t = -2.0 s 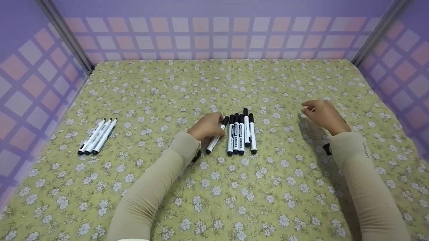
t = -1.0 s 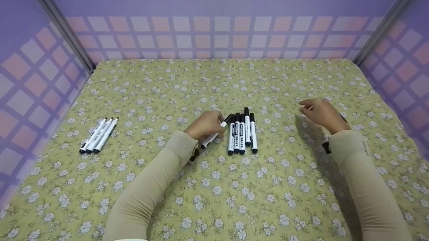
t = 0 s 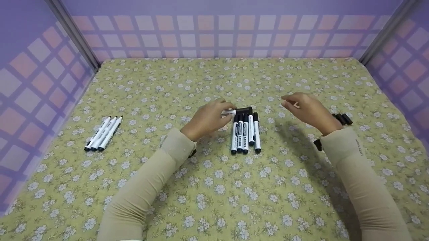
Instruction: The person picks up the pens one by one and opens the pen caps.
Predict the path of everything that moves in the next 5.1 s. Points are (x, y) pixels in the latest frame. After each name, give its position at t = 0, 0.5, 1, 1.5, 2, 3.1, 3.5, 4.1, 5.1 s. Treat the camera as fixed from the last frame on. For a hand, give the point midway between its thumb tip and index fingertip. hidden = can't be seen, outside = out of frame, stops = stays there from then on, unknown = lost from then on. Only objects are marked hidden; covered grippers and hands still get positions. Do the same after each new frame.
white marker pen: (224, 113) (225, 110) (226, 106) (226, 107) (226, 108) (226, 110) (225, 110) (220, 110) (199, 103)
left hand: (232, 110) (234, 109) (240, 105) (242, 106) (243, 108) (240, 109) (237, 108) (229, 108) (204, 99)
right hand: (278, 99) (256, 102) (245, 107) stops

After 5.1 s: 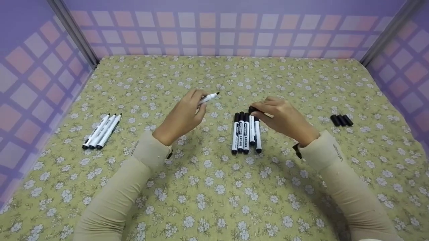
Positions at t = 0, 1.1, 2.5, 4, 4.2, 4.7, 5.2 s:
white marker pen: (200, 102) (154, 100) (98, 113) (95, 127) stops
left hand: (205, 98) (160, 94) (104, 104) (98, 116) stops

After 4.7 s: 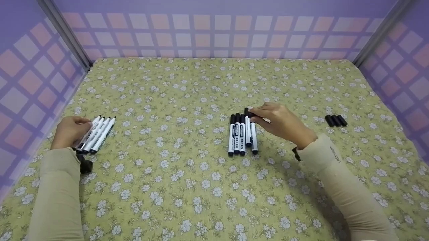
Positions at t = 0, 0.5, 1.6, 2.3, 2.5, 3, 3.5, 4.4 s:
black pen cap: (251, 114) (251, 113) (264, 108) (292, 100) (302, 97) (323, 96) (337, 103) (348, 114)
left hand: (91, 120) (90, 118) (120, 106) (154, 107) (163, 109) (181, 114) (185, 117) (195, 119)
right hand: (247, 115) (247, 114) (259, 109) (285, 98) (294, 95) (318, 94) (332, 100) (343, 111)

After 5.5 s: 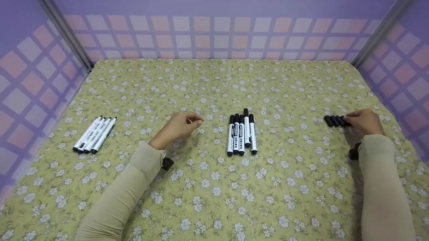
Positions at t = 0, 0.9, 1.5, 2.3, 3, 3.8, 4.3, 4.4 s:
white marker pen: (231, 139) (231, 139) (231, 139) (231, 139) (225, 139) (219, 137) (216, 133) (216, 131)
left hand: (201, 119) (217, 120) (227, 121) (231, 122) (228, 126) (224, 124) stops
right hand: (342, 115) (338, 103) (326, 98) (312, 97) (311, 97) (309, 99) (306, 100) (305, 100)

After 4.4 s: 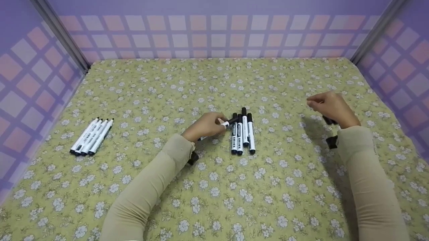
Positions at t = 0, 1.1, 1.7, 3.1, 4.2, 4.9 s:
white marker pen: (214, 131) (214, 114) (217, 111) (217, 113) stops
black pen cap: (234, 120) (237, 110) (241, 109) (241, 113) stops
left hand: (225, 122) (226, 110) (227, 109) (232, 110) (232, 114) (231, 114)
right hand: (303, 98) (281, 101) (250, 104) (235, 113) stops

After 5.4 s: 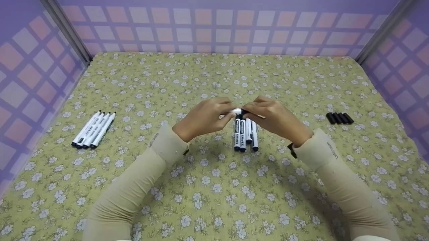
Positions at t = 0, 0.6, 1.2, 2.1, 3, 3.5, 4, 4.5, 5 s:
white marker pen: (221, 111) (215, 109) (205, 107) (175, 99) (136, 103) (120, 115) (110, 121) (110, 126) (110, 128)
left hand: (234, 110) (226, 108) (213, 103) (183, 93) (143, 95) (126, 103) (116, 110) (115, 117) (117, 119)

